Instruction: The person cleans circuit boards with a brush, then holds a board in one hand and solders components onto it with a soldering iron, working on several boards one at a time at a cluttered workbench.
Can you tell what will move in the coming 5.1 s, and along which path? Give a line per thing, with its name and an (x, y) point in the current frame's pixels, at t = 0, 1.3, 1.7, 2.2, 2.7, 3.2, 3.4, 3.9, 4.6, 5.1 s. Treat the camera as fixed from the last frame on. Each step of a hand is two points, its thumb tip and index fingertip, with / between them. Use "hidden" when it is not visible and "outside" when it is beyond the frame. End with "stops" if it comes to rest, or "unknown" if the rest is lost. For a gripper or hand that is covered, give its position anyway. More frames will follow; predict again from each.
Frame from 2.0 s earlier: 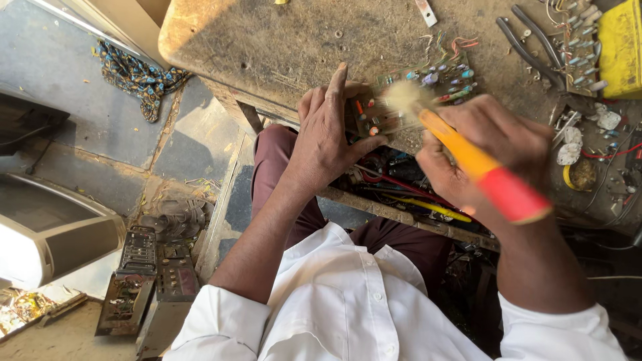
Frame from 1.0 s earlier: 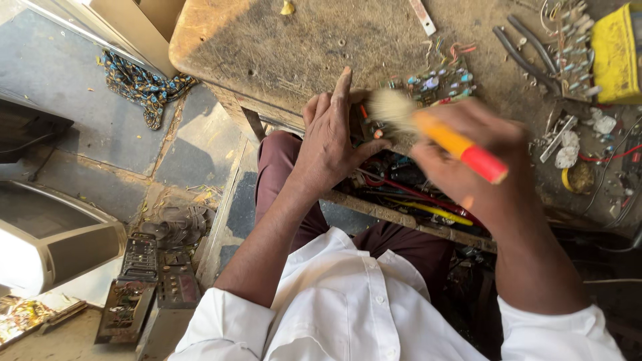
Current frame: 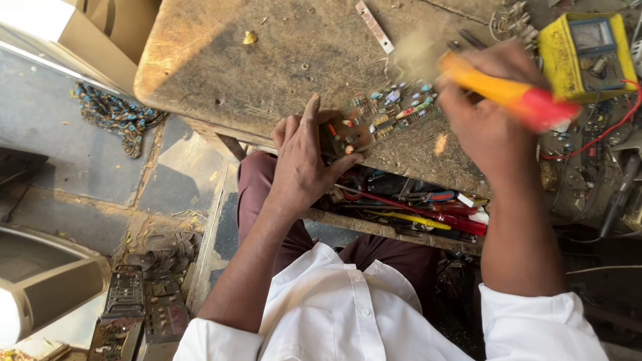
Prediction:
paintbrush with yellow and red handle: (476, 80) (480, 113) (491, 140) (541, 129) (473, 135) (452, 150) (496, 143) (431, 130) (430, 65) (529, 94)
left hand: (359, 161)/(316, 94) (350, 161)/(311, 96) (351, 158)/(312, 95) (338, 144)/(335, 76) (347, 149)/(341, 80) (349, 150)/(346, 82) (351, 152)/(346, 82) (350, 152)/(346, 81) (350, 149)/(332, 57) (351, 146)/(347, 65)
right hand: (451, 82)/(452, 71) (473, 120)/(481, 105) (471, 126)/(481, 122) (515, 137)/(539, 122) (469, 131)/(471, 116) (436, 139)/(436, 136) (473, 144)/(495, 129) (404, 123)/(422, 114) (411, 73)/(409, 65) (510, 104)/(527, 87)

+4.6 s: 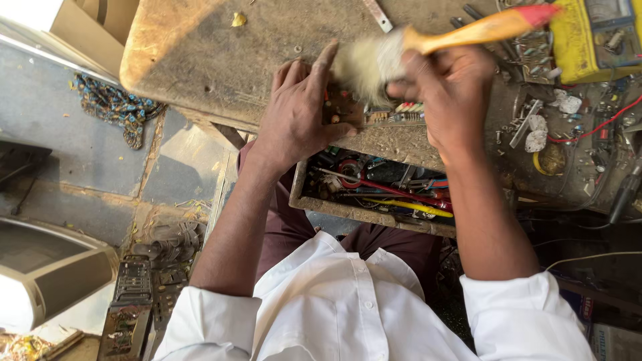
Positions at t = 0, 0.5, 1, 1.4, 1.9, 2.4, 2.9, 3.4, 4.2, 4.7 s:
paintbrush with yellow and red handle: (431, 44) (537, 72) (525, 146) (541, 111) (462, 69) (523, 85) (527, 76) (526, 116) (534, 148) (455, 135)
left hand: (349, 136)/(328, 39) (350, 132)/(343, 46) (346, 130)/(346, 61) (341, 128)/(339, 56) (342, 133)/(338, 61) (343, 133)/(338, 66) (340, 135)/(341, 71) (339, 134)/(342, 72) (337, 130)/(340, 68) (334, 126)/(337, 62)
right hand: (411, 54)/(409, 44) (516, 83)/(535, 65) (516, 133)/(509, 130) (544, 110)/(547, 105) (441, 85)/(459, 63) (481, 74)/(513, 70) (523, 84)/(523, 75) (493, 107)/(522, 94) (504, 136)/(526, 133) (440, 120)/(444, 100)

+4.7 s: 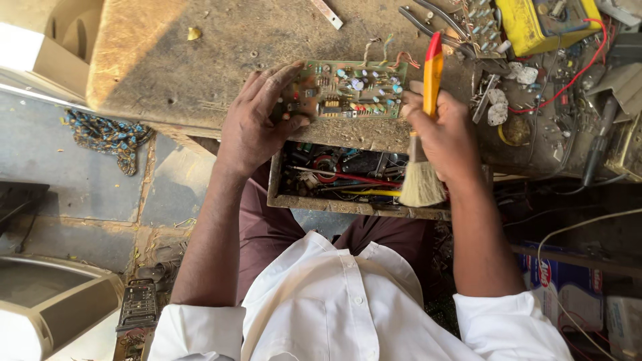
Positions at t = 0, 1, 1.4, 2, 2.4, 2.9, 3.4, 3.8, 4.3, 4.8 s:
paintbrush with yellow and red handle: (426, 120) (490, 137) (489, 139) (478, 148) (463, 167) (407, 194) (398, 204) (407, 200) (438, 181) (421, 187)
green rectangular circuit board: (344, 90) (380, 107) (381, 110) (384, 108) (397, 103) (373, 112) (377, 114) (377, 116) (382, 104) (370, 111)
left hand: (306, 125)/(296, 63) (328, 132)/(331, 72) (330, 133)/(332, 75) (330, 120)/(333, 59) (371, 87)/(368, 26) (346, 146)/(357, 142) (367, 179)/(373, 168) (368, 182)/(376, 169) (387, 165)/(393, 166) (326, 140)/(369, 147)
right hand: (409, 107)/(411, 88) (457, 133)/(465, 118) (457, 136)/(464, 121) (445, 140)/(456, 121) (446, 149)/(455, 137) (405, 169)/(407, 165) (395, 171)/(398, 172) (400, 173)/(404, 171) (417, 167)/(419, 156) (401, 172)/(411, 161)

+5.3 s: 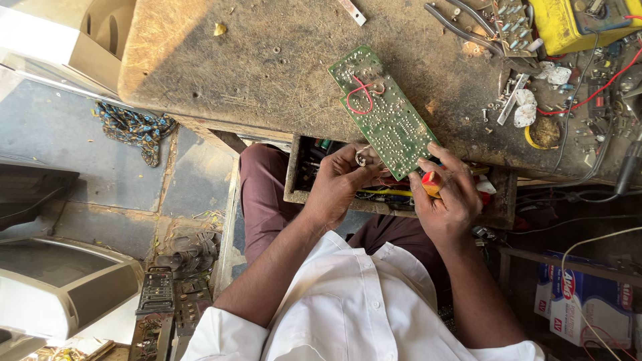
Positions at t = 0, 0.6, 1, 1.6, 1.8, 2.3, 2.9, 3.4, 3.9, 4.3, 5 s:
paintbrush with yellow and red handle: (430, 187) (559, 155) (482, 103) (463, 65) (457, 40) (424, 80) (421, 59) (474, 83) (513, 99) (465, 134) (419, 105)
green rectangular circuit board: (385, 112) (386, 106) (378, 99) (382, 94) (383, 94) (382, 96) (381, 97) (381, 95) (376, 92) (366, 96) (277, 22)
left hand: (378, 166)/(382, 157) (392, 167)/(371, 122) (384, 168)/(355, 118) (387, 167)/(363, 113) (385, 167)/(363, 117) (386, 164)/(367, 120) (384, 166)/(363, 115) (383, 165)/(358, 116) (377, 163)/(354, 115) (355, 159)/(338, 113) (285, 69)/(253, 28)
right hand: (413, 173)/(422, 161) (536, 138)/(545, 140) (480, 99)/(495, 82) (430, 67)/(448, 46) (435, 45)/(446, 32) (415, 71)/(422, 58) (416, 57)/(424, 52) (446, 81)/(461, 67) (486, 90)/(509, 84) (455, 140)/(466, 116) (502, 47)/(547, 11)

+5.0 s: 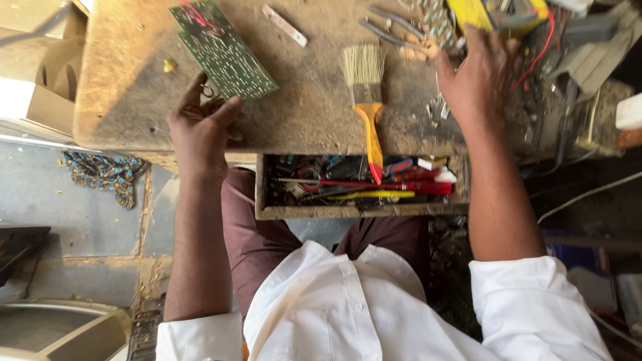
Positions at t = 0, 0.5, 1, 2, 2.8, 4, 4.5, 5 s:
paintbrush with yellow and red handle: (368, 110) (368, 110) (368, 110) (433, 61) (391, 79) (389, 48) (380, 54) (381, 96)
green rectangular circuit board: (223, 52) (212, 66) stops
narrow brown circuit board with knobs: (438, 24) (440, 22) (332, 120) (314, 117) (314, 114) (311, 119) (313, 116) (314, 113)
left hand: (241, 94)/(205, 60) (224, 101)/(161, 81) (336, 155)/(330, 135) (333, 162)/(290, 134) (337, 163)/(304, 139) stops
right hand: (436, 49)/(467, 14) (460, 35)/(480, 21) (357, 173)/(368, 142) (426, 60)/(426, 48) (379, 83)/(377, 73) (370, 55)/(383, 49) (361, 60)/(371, 47) (355, 98)/(359, 89)

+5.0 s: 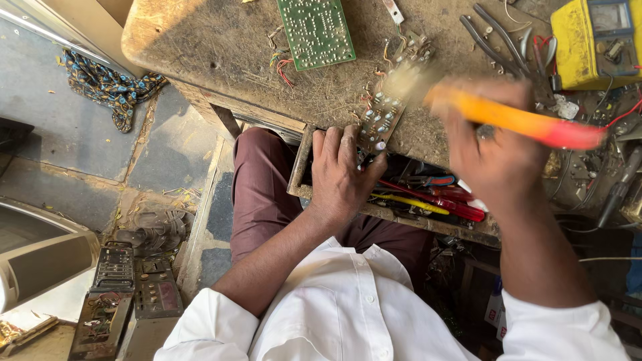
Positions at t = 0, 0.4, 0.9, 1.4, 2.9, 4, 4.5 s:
paintbrush with yellow and red handle: (476, 108) (437, 116) (457, 92) (466, 51) (477, 42) (482, 58) (485, 54)
narrow brown circuit board with knobs: (391, 102) (392, 104) (390, 99) (387, 105) (382, 103) (372, 83) (379, 89)
left hand: (380, 155)/(356, 126) (380, 157)/(356, 126) (380, 157)/(355, 125) (381, 157)/(358, 128) (376, 157)/(352, 124) (370, 111)/(384, 80) (373, 114)/(387, 83)
right hand: (439, 100)/(450, 92) (421, 118)/(442, 107) (434, 90)/(455, 85) (442, 55)/(460, 63) (468, 50)/(479, 41) (461, 58)/(467, 61) (476, 56)/(484, 57)

